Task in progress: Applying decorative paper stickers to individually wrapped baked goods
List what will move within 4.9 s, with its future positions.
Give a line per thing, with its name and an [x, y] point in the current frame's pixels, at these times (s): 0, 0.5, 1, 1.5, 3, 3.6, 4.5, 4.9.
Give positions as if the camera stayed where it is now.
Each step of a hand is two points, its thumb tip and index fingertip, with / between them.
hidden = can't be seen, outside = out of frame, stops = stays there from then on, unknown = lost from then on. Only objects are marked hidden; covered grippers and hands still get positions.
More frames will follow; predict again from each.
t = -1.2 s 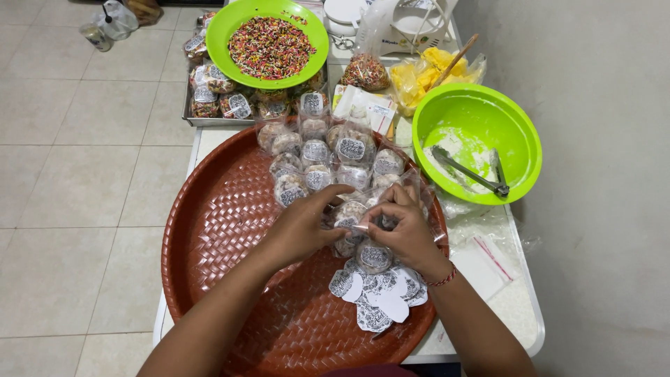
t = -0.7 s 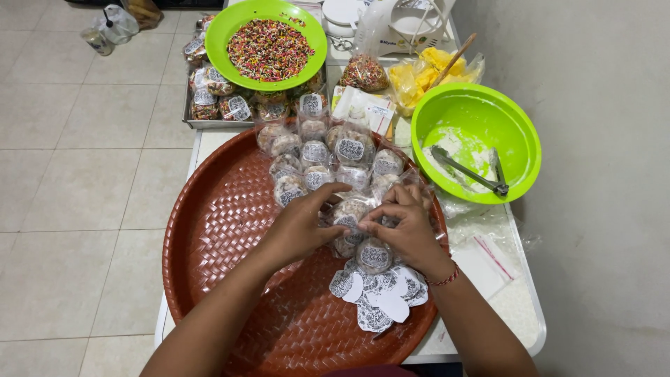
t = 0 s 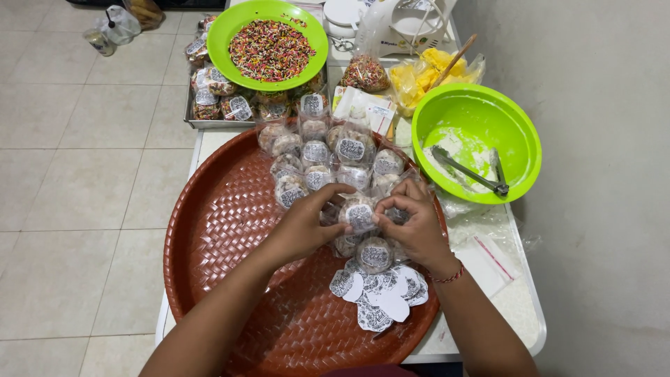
plastic-wrapped sugar-dusted pastry: [357, 213] [353, 224] [346, 195] [352, 200] [349, 241] [351, 230] [344, 201] [356, 205]
black-and-white printed paper sticker: [359, 218] [360, 217] [381, 205] [390, 201] [369, 230] [355, 226] [347, 204] [356, 214]
left hand: [351, 232]/[355, 193] [358, 250]/[363, 210] [350, 214]/[349, 184] [346, 215]/[349, 182] [348, 262]/[353, 228] [352, 228]/[358, 219] [342, 200]/[344, 186] [354, 210]/[349, 188]
right hand: [372, 222]/[380, 217] [376, 226]/[382, 224] [400, 205]/[391, 196] [409, 199]/[399, 189] [384, 221]/[388, 223] [390, 198]/[379, 214] [407, 189]/[395, 201] [372, 215]/[369, 192]

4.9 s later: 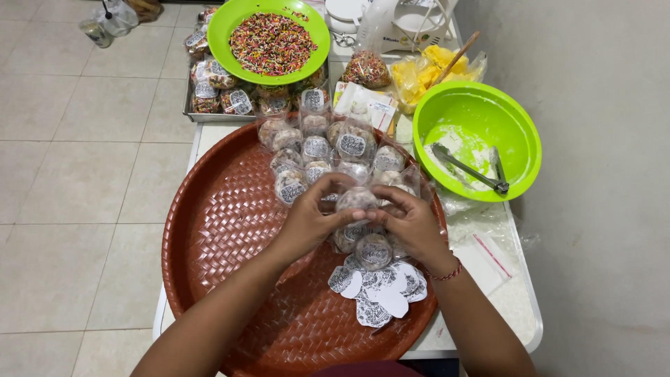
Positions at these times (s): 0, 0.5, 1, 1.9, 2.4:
left hand: [355, 208]/[350, 186] [345, 197]/[352, 195] [348, 202]/[354, 200] stops
right hand: [372, 214]/[369, 191] [374, 225]/[372, 193] [381, 203]/[386, 205] [373, 216]/[384, 216] [364, 227]/[379, 176]

